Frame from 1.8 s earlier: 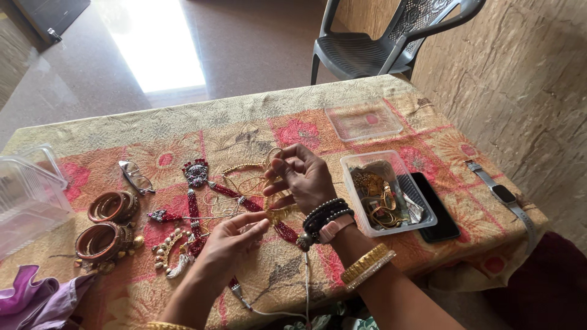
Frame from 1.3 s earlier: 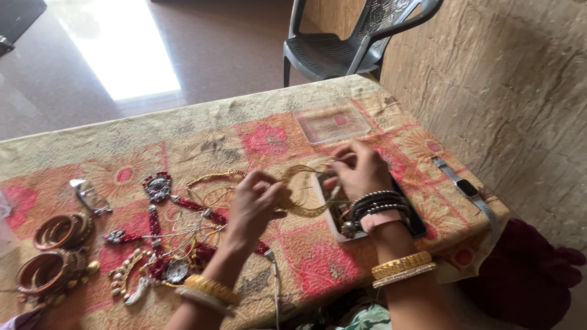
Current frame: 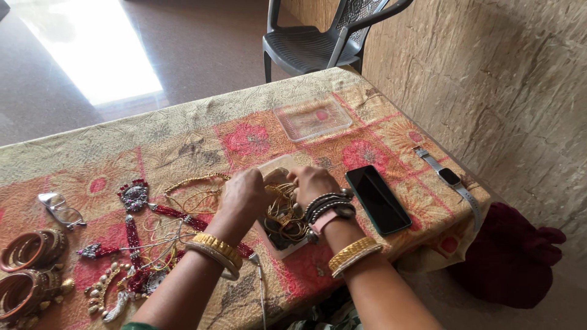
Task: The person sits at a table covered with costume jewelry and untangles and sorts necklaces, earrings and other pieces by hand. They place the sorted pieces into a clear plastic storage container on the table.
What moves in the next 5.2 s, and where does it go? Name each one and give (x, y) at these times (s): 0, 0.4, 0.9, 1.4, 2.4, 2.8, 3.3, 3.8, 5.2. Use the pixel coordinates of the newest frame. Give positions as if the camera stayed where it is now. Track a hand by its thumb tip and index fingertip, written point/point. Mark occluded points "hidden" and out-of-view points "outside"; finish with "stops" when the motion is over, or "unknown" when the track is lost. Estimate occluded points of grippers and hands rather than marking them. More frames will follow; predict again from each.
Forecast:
small clear plastic jewelry container: (287, 207) (288, 207) (287, 209) (298, 208) (302, 198) (307, 193) (313, 169) (313, 164) (230, 180)
gold necklace with cord: (283, 195) (283, 196) (283, 197) (299, 198) (307, 194) (297, 186) (300, 165) (299, 155) (231, 172)
left hand: (266, 194)/(260, 196) (255, 185)/(257, 189) (262, 186)/(259, 196) (279, 187)/(278, 185) (267, 208)/(257, 211) (261, 227)/(269, 206) (271, 196)/(285, 184) (259, 198)/(262, 169) (147, 279)/(143, 268)
right hand: (300, 189)/(292, 179) (303, 183)/(284, 182) (294, 221)/(278, 199) (267, 225)/(266, 199) (280, 257)/(276, 227) (267, 218)/(272, 188) (296, 186)/(301, 162) (268, 175)/(274, 150) (184, 259)/(168, 245)

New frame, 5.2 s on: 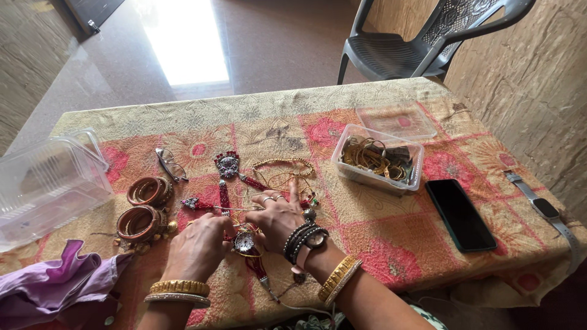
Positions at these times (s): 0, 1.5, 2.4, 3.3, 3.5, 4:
corded necklace with red tassels: (240, 225) (236, 216) (236, 198) (237, 197) (237, 192) (254, 184)
left hand: (230, 246)/(227, 236) (230, 221)/(226, 211) (219, 208)/(218, 206) (216, 194)/(214, 195) (227, 195)/(228, 199) (243, 213)/(250, 218)
right hand: (259, 236)/(248, 221) (248, 216)/(254, 213) (248, 201)/(258, 184) (241, 198)/(242, 192) (241, 198)/(245, 189) (262, 172)/(257, 171)

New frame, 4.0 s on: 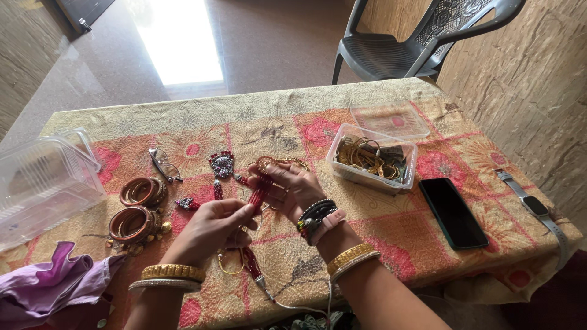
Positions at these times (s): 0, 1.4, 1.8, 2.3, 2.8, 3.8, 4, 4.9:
corded necklace with red tassels: (262, 179) (286, 179) (276, 208) (263, 232) (260, 224) (292, 174) (291, 179) (275, 210)
left hand: (250, 207)/(258, 213) (239, 219)/(237, 216) (244, 239)/(243, 234) (224, 197)/(226, 194) (207, 184)/(208, 184) (193, 181)/(197, 182) (192, 183)/(198, 183) (204, 179)/(210, 185)
right hand: (271, 167)/(265, 166) (288, 159)/(290, 169) (282, 195)/(293, 196) (243, 214)/(244, 222) (244, 207)/(243, 207) (304, 150)/(303, 157) (299, 161)/(304, 165) (261, 187)/(261, 188)

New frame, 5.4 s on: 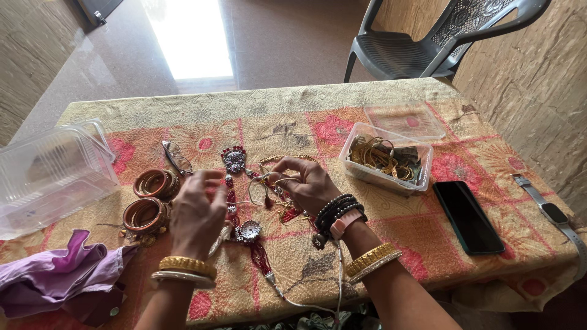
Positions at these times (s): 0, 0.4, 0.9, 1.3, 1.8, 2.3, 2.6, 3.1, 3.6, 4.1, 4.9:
corded necklace with red tassels: (288, 207) (287, 209) (285, 196) (302, 197) (324, 177) (263, 213) (279, 197) (288, 190) (318, 180) (305, 187) (285, 212)
left hand: (225, 184)/(221, 174) (252, 189)/(254, 178) (212, 171)/(216, 166) (180, 165)/(184, 161) (189, 161)/(191, 145) (161, 150)/(223, 137) (213, 171)/(222, 164) (262, 205)/(252, 187) (230, 184)/(237, 184) (246, 198)/(250, 186) (241, 182)/(241, 184)
right hand: (275, 179)/(271, 179) (269, 182)/(266, 184) (277, 175)/(280, 176) (295, 157)/(296, 164) (328, 149)/(319, 137) (246, 209)/(242, 189) (275, 171)/(267, 178) (285, 148)/(275, 158) (321, 143)/(313, 152) (304, 143)/(295, 158) (280, 178)/(290, 160)

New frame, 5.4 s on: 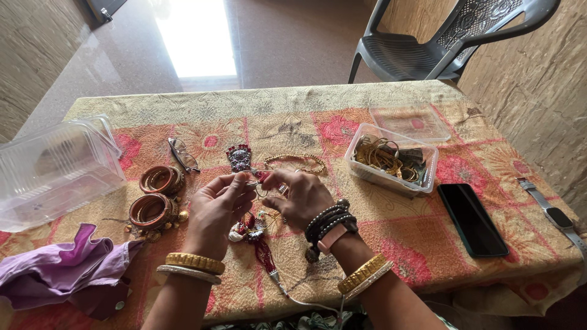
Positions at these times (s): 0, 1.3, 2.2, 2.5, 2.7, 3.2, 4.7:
corded necklace with red tassels: (267, 197) (289, 213) (301, 203) (308, 200) (312, 196) (325, 192) (335, 175)
left hand: (239, 178)/(245, 178) (221, 166)/(226, 163) (271, 197)/(273, 190) (286, 223)/(281, 198) (276, 199)/(274, 200) (223, 170)/(225, 174) (227, 173)/(225, 166)
right hand: (266, 199)/(266, 188) (282, 197)/(281, 194) (288, 174)/(284, 180) (301, 162)/(297, 168) (307, 156)/(306, 161) (322, 155)/(326, 172) (335, 141)/(326, 136)

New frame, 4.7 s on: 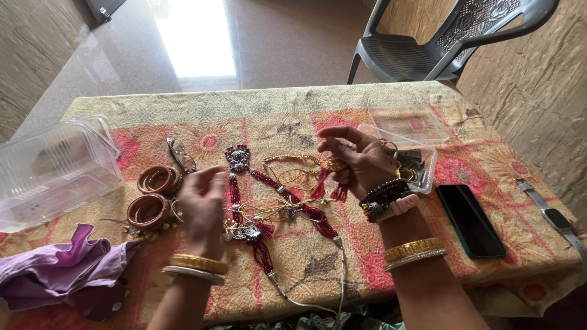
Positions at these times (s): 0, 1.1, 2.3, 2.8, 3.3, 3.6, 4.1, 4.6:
corded necklace with red tassels: (331, 174) (344, 156) (310, 191) (319, 191) (318, 192) (282, 186) (276, 192) (286, 199)
left hand: (223, 172)/(221, 166) (201, 164)/(199, 147) (252, 183)/(261, 165) (255, 186)/(262, 172) (258, 191)/(264, 186) (263, 193)/(270, 185) (252, 182)/(261, 184) (268, 197)/(271, 197)
right hand: (331, 140)/(322, 135) (357, 131)/(356, 120) (313, 172)/(314, 164) (319, 154)/(309, 159) (341, 166)/(344, 169) (279, 174)/(271, 166) (282, 184)/(284, 195) (292, 169)/(283, 179)

